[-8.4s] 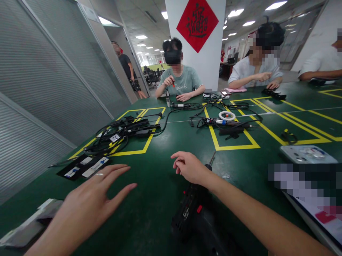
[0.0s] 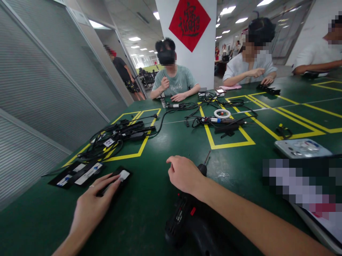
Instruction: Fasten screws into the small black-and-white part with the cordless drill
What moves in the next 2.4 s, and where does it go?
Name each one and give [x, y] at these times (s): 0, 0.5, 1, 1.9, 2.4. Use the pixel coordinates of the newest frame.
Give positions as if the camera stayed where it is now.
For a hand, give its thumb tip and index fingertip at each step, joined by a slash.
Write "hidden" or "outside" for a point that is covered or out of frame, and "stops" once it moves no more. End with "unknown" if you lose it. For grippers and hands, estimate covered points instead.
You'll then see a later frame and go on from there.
small black-and-white part: [118, 180] [181, 148] [186, 147] stops
left hand: [118, 183]/[119, 176] [189, 154]/[193, 152] [190, 152]/[191, 147] [190, 153]/[190, 151] [190, 151]/[191, 144]
right hand: [166, 168]/[166, 162] [182, 156]/[181, 143] [186, 152]/[187, 145] stops

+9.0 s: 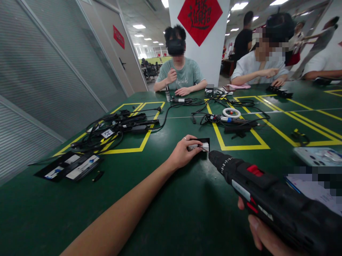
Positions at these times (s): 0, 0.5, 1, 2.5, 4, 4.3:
black and red cordless drill: hidden [256, 192] [256, 192] [251, 199] [258, 187] [258, 187]

